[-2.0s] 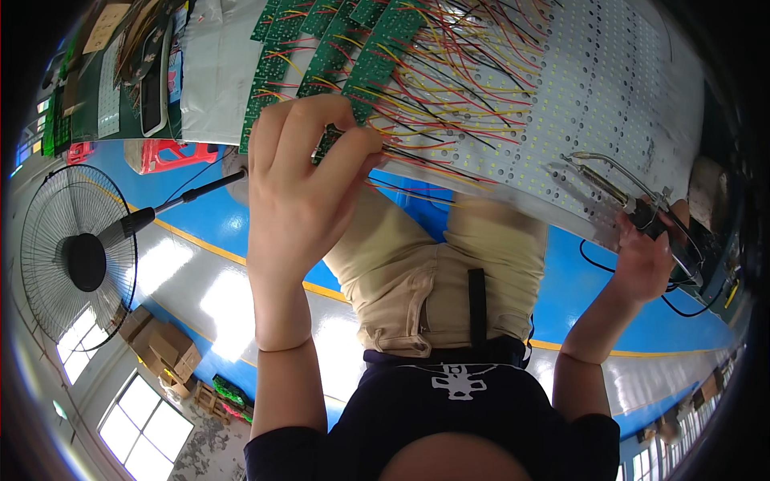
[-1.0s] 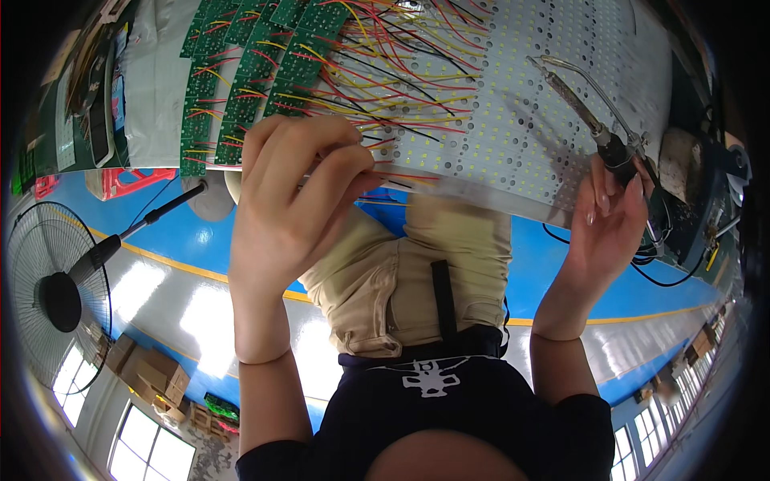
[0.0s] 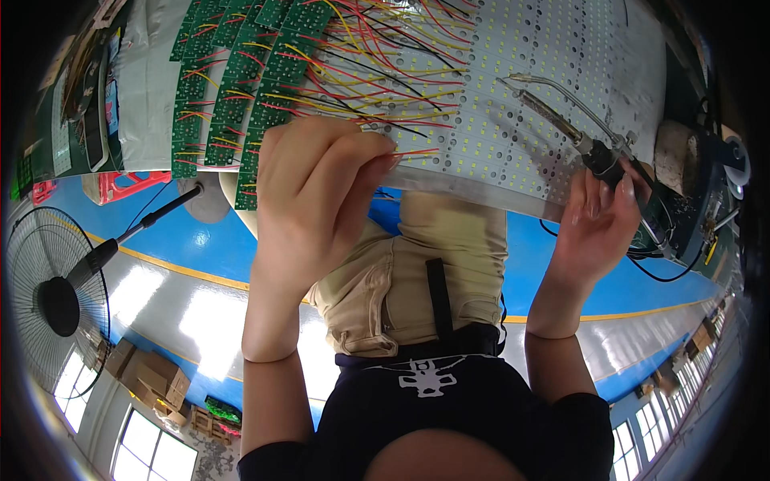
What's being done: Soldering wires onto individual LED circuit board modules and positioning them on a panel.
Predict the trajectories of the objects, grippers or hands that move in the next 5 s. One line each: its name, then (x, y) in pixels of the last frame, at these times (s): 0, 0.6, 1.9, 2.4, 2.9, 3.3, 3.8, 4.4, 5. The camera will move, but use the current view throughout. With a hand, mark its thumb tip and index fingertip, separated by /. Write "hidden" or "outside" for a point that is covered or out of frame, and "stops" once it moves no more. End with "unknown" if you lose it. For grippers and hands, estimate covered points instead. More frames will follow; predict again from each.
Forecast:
soldering iron with solder feed tube: (600, 160) (608, 175) (577, 181) (580, 188) (582, 188) (582, 189) (584, 191) (596, 185) (593, 182)
yellow wire: (403, 158) (415, 158) (437, 143) (437, 142) (440, 142) (441, 142) (444, 143) (441, 140) (410, 135)
red wire: (414, 152) (409, 223) (409, 223) (409, 223) (409, 223) (409, 223) (409, 223) (409, 223) (404, 213)
left hand: (380, 160)/(382, 148) (389, 161)/(390, 155) (390, 162)/(420, 140) (395, 163)/(420, 140) (397, 163)/(420, 140) (397, 165)/(422, 141) (399, 166)/(419, 141) (398, 169)/(413, 138) (391, 213)/(342, 184)
right hand: (624, 180)/(618, 165) (641, 186)/(629, 172) (600, 169)/(603, 183) (596, 182)/(612, 182) (592, 189)/(620, 181) (582, 192)/(622, 182) (590, 196)/(614, 185) (606, 190)/(620, 182) (608, 184)/(602, 166)

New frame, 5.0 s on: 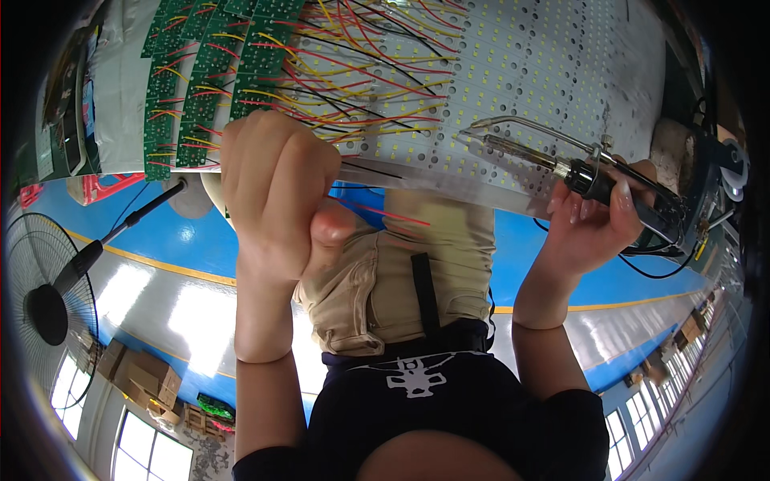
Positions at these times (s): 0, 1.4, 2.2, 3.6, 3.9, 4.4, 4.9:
soldering iron with solder feed tube: (588, 180) (569, 189) (574, 194) (588, 180) stops
red wire: (387, 214) (411, 148) (411, 147) (390, 143) stops
yellow wire: hidden hidden hidden (316, 185) (316, 185) (333, 186) (378, 211)
red wire: hidden hidden hidden hidden hidden (320, 186) (365, 208)
left hand: (372, 218)/(321, 184) (363, 146)/(367, 140) (366, 145)/(369, 145) (254, 204)/(242, 187) (257, 201)/(248, 187) (284, 191)/(280, 188) (309, 202)/(308, 203)
right hand: (604, 183)/(598, 164) (586, 186)/(594, 184) (600, 189)/(602, 179) (623, 180)/(602, 175) (619, 182)/(602, 174) (615, 185)/(608, 168) (609, 184)/(603, 169)

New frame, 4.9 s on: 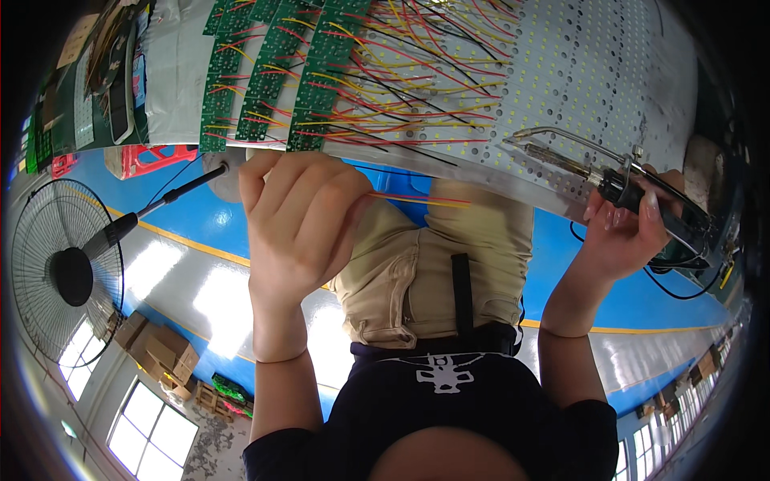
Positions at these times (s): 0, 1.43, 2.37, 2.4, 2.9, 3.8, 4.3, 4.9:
soldering iron with solder feed tube: (620, 190) (607, 188) (604, 190) (604, 190) (603, 198) stops
yellow wire: (427, 202) (469, 150) (475, 146) stops
red wire: (415, 197) (464, 166) stops
left hand: (360, 189)/(362, 187) (433, 156)/(435, 157) (435, 155)/(440, 158) stops
right hand: (643, 193)/(638, 179) (642, 182)/(632, 179) (632, 186)/(633, 182) (624, 187)/(628, 182) (615, 200)/(626, 195) (640, 191)/(640, 178) stops

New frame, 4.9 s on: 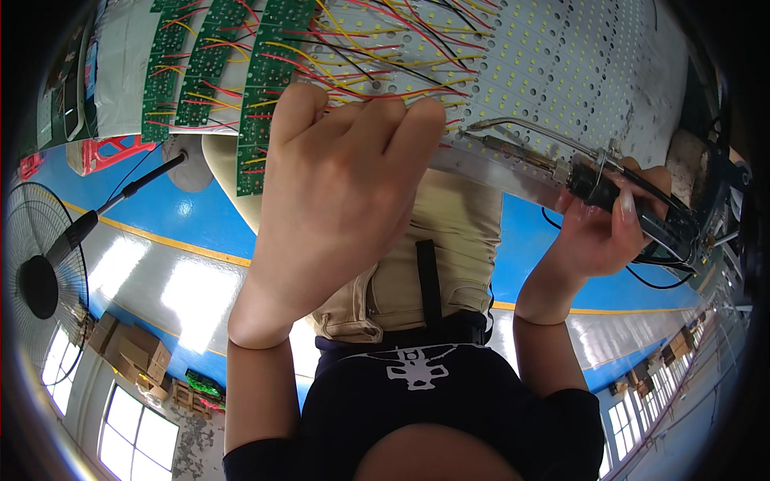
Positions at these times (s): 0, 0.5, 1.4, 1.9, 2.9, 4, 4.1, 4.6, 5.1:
soldering iron with solder feed tube: (591, 185) (593, 184) (593, 180) (594, 186) (589, 202) (579, 198) (579, 198) (580, 198) (586, 201)
right hand: (626, 189)/(625, 171) (618, 196)/(615, 171) (622, 193)/(623, 173) (615, 191)/(621, 183) (588, 242)/(616, 215) (596, 224)/(600, 221) (597, 223)/(599, 221) (595, 225)/(600, 220) (591, 242)/(610, 216)

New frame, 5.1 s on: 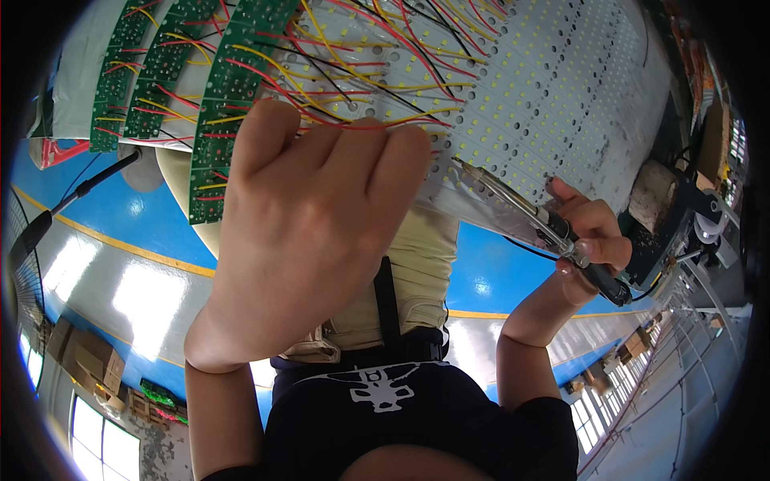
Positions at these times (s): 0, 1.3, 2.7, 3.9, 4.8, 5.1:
soldering iron with solder feed tube: (558, 232) (591, 270) (551, 243) stops
left hand: (379, 163)/(380, 161) (390, 154)/(390, 156) (394, 164)/(394, 149) (391, 163)/(387, 160) unknown
right hand: (560, 272)/(581, 248) (594, 319)/(612, 290) (552, 286)/(568, 258) stops

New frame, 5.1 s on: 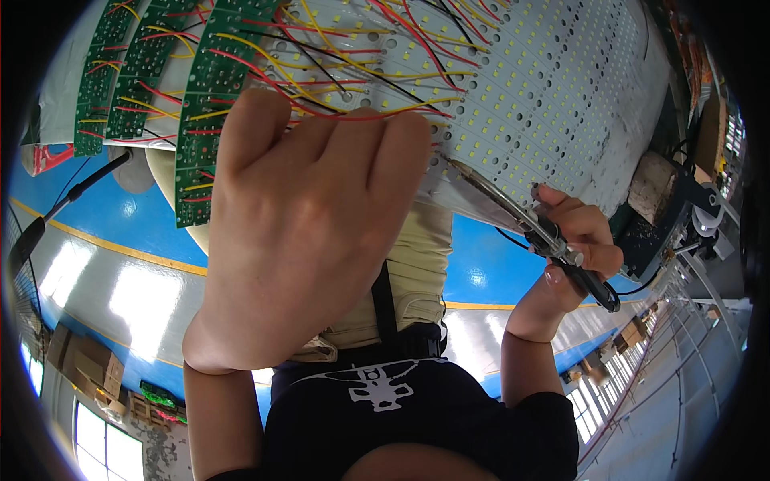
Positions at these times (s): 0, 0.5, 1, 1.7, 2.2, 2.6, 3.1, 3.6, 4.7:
soldering iron with solder feed tube: (546, 237) (545, 236) (571, 228) (574, 222) (634, 205) (567, 221) (559, 221) (560, 220) (505, 247)
yellow wire: hidden (434, 149) (416, 153) hidden hidden hidden hidden hidden hidden
red wire: (416, 169) (416, 169) (416, 169) (403, 184) (409, 171) (407, 166) stops
right hand: (546, 277)/(569, 252) (544, 274)/(572, 250) (576, 272)/(592, 237) (583, 254)/(586, 224) (644, 236)/(642, 201) (592, 221)/(586, 214) (581, 215)/(584, 218) (591, 220)/(596, 214) (501, 289)/(523, 252)

